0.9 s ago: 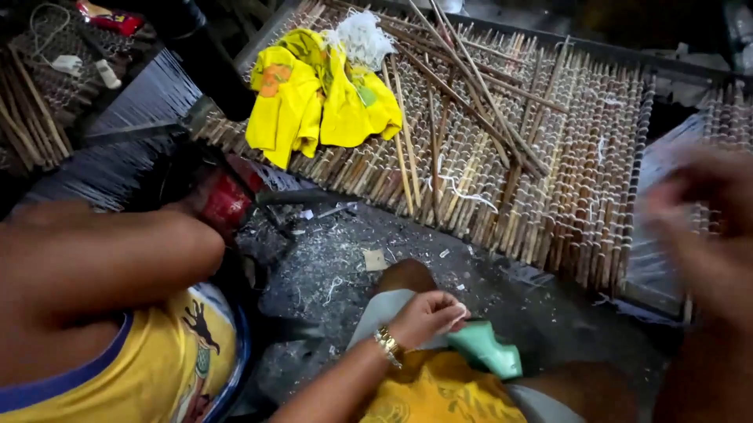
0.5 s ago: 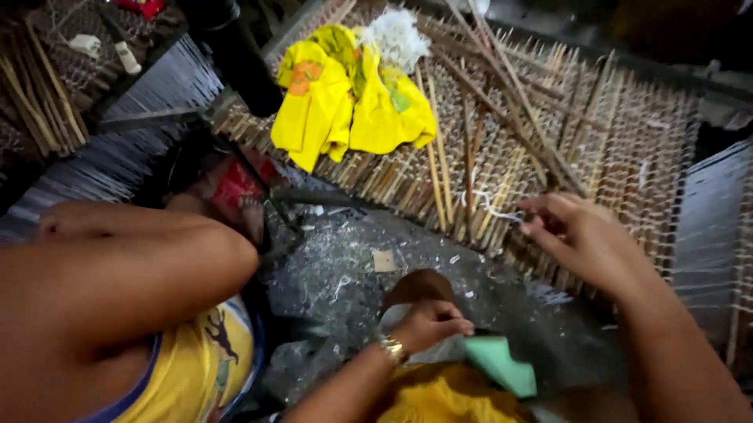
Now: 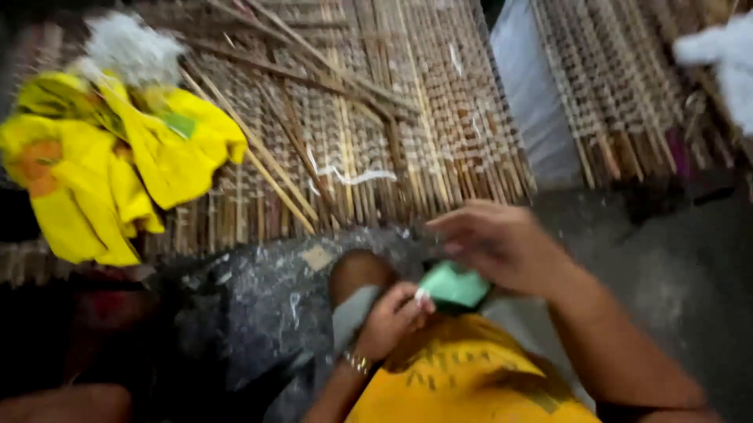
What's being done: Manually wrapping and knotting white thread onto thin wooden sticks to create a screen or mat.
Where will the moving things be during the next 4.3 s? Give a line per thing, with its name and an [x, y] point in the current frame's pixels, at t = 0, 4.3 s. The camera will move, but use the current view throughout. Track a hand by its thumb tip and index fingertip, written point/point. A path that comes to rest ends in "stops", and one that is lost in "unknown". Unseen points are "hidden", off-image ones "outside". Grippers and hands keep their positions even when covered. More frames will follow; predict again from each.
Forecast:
left hand: [424, 299]/[429, 305] [247, 328]/[283, 291]
right hand: [448, 253]/[429, 232] [599, 216]/[597, 218]

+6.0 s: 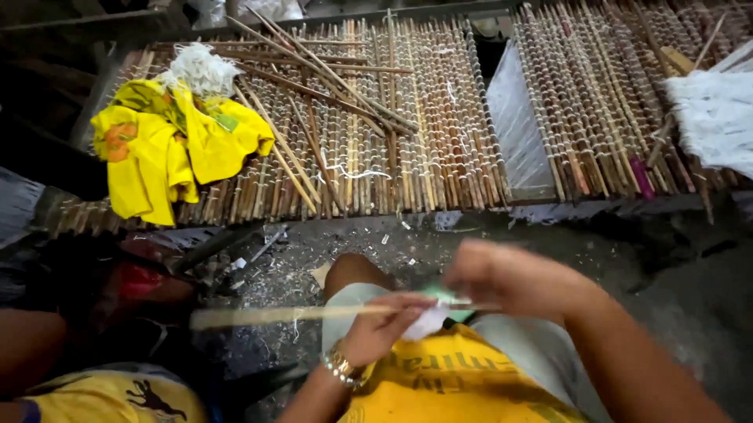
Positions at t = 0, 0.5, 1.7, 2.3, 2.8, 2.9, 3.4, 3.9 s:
thin light wooden stick: [382, 310] [361, 321] [444, 260] [438, 249] [435, 243] [433, 244] [443, 242] [421, 246]
bundle of white threads: [428, 320] [400, 330] [456, 284] [451, 267] [453, 275] [459, 270] [452, 264] [441, 273]
left hand: [419, 312]/[433, 301] [389, 312]/[403, 304] [449, 279]/[447, 273] [440, 267]/[435, 256] [430, 264]/[445, 260] [443, 271]/[449, 263] [443, 273]/[449, 255] [421, 262]/[432, 263]
right hand: [464, 297]/[447, 288] [502, 179]/[505, 159] [456, 267]/[452, 254] [469, 253]/[472, 259] [472, 252]/[474, 258] [474, 249]/[476, 262] [470, 245]/[471, 249] [459, 262]/[466, 254]

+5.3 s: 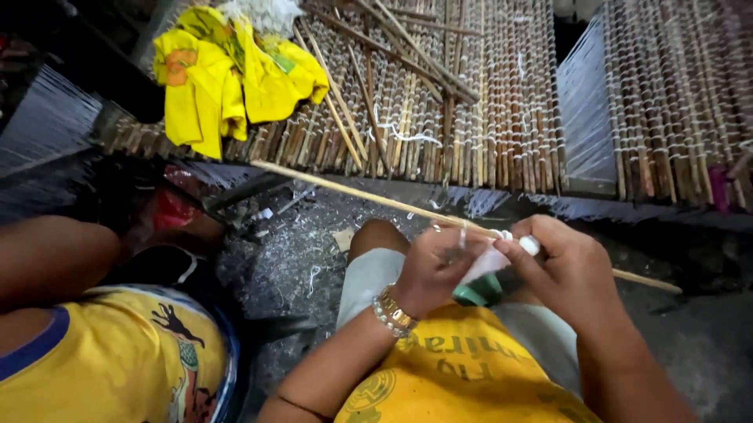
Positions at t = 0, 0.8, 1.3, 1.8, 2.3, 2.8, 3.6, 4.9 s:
thin light wooden stick: [468, 227] [485, 228] [599, 148] [505, 229] [489, 231] [488, 228] [501, 217] [496, 210]
bundle of white threads: [492, 257] [488, 258] [593, 226] [506, 251] [494, 259] [489, 249] [494, 250] [507, 243]
left hand: [485, 248]/[494, 245] [484, 241]/[482, 230] [406, 280]/[398, 281] [490, 250]/[477, 248] [451, 227]/[460, 234] [475, 251]/[479, 244] [431, 225]/[438, 217] [337, 181]/[346, 194]
right hand: [503, 247]/[516, 243] [506, 234]/[508, 237] [656, 200]/[662, 201] [530, 241]/[528, 234] [510, 243]/[519, 236] [510, 238]/[511, 237] [510, 223]/[530, 223] [525, 219]/[534, 222]

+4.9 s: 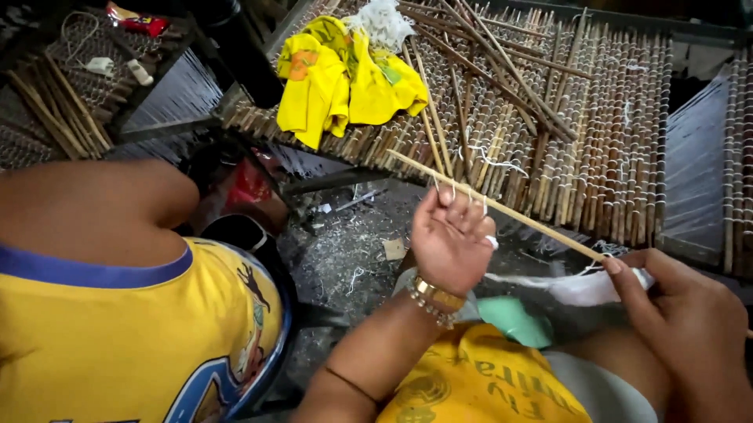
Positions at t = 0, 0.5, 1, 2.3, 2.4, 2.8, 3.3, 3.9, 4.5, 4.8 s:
thin light wooden stick: [582, 250] [610, 230] [631, 215] [552, 237] [547, 244] [548, 242] [545, 240] [561, 242] [554, 236] [557, 229]
bundle of white threads: [588, 287] [612, 285] [630, 284] [588, 288] [592, 288] [586, 303] [593, 289] [580, 286] [566, 287] [586, 275]
left hand: [431, 188]/[440, 202] [407, 216]/[421, 242] [454, 226]/[461, 216] [572, 271]/[567, 268] [581, 282]/[580, 281] [579, 276]/[578, 268] [580, 275]/[583, 274] [516, 227]/[528, 224] [490, 202]/[491, 227] [461, 189]/[466, 205]

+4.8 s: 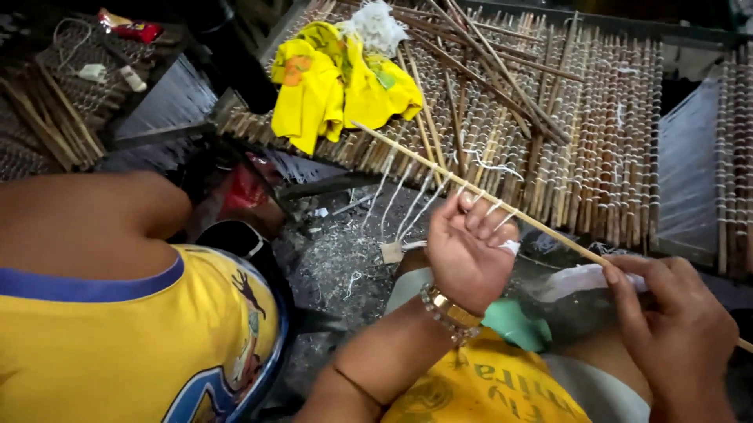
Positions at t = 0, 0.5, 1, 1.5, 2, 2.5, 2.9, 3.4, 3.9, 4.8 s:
thin light wooden stick: [553, 234] [600, 208] [591, 212] [500, 219] [476, 212] [463, 214] [467, 207] [468, 194] [445, 181] [449, 182]
bundle of white threads: [582, 280] [609, 303] [604, 280] [563, 289] [569, 299] [569, 298] [561, 295] [570, 297] [582, 303] [568, 290]
left hand: [457, 195]/[462, 211] [412, 246]/[422, 269] [476, 268]/[478, 272] [520, 232]/[537, 227] [559, 281]/[561, 272] [552, 277]/[547, 291] [543, 270]/[532, 281] [539, 261]/[553, 261] [582, 315]/[590, 300] [574, 295]/[558, 281]
right hand: [615, 269]/[614, 258] [705, 251]/[687, 245] [677, 262]/[670, 247] [619, 289]/[605, 271] [611, 290]/[600, 276] [600, 294]/[595, 284] [607, 291]/[597, 281] [611, 289]/[601, 278] [573, 308]/[593, 283] [611, 286]/[597, 282]

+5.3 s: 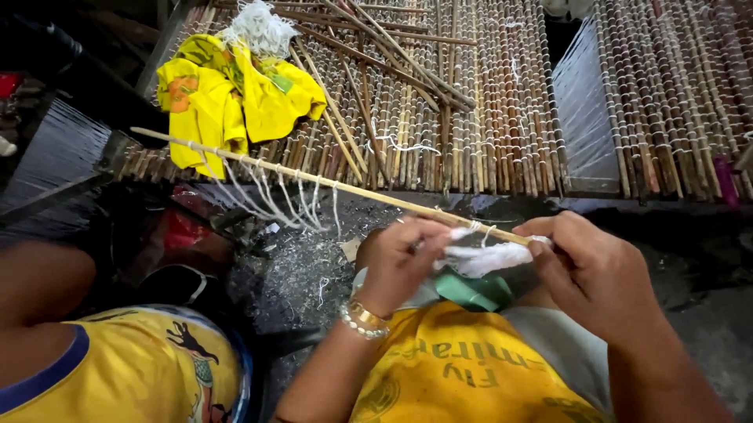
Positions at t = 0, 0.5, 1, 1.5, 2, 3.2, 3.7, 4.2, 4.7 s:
thin light wooden stick: [376, 196] [375, 197] [370, 195] [354, 183] [396, 181] hidden hidden hidden [390, 213]
bundle of white threads: [494, 257] [493, 265] [493, 266] [500, 256] [509, 257] hidden hidden hidden [512, 267]
left hand: [452, 240]/[454, 244] [460, 248]/[463, 250] [444, 243]/[436, 256] [439, 224]/[435, 248] [364, 194]/[369, 216] [381, 262]/[382, 282] [386, 251]/[391, 223] [485, 268]/[493, 254] [489, 236]/[508, 234]
right hand: [538, 245]/[548, 265] [539, 248]/[524, 239] [540, 248]/[527, 244] [518, 247]/[509, 237] [551, 239]/[543, 230] unknown

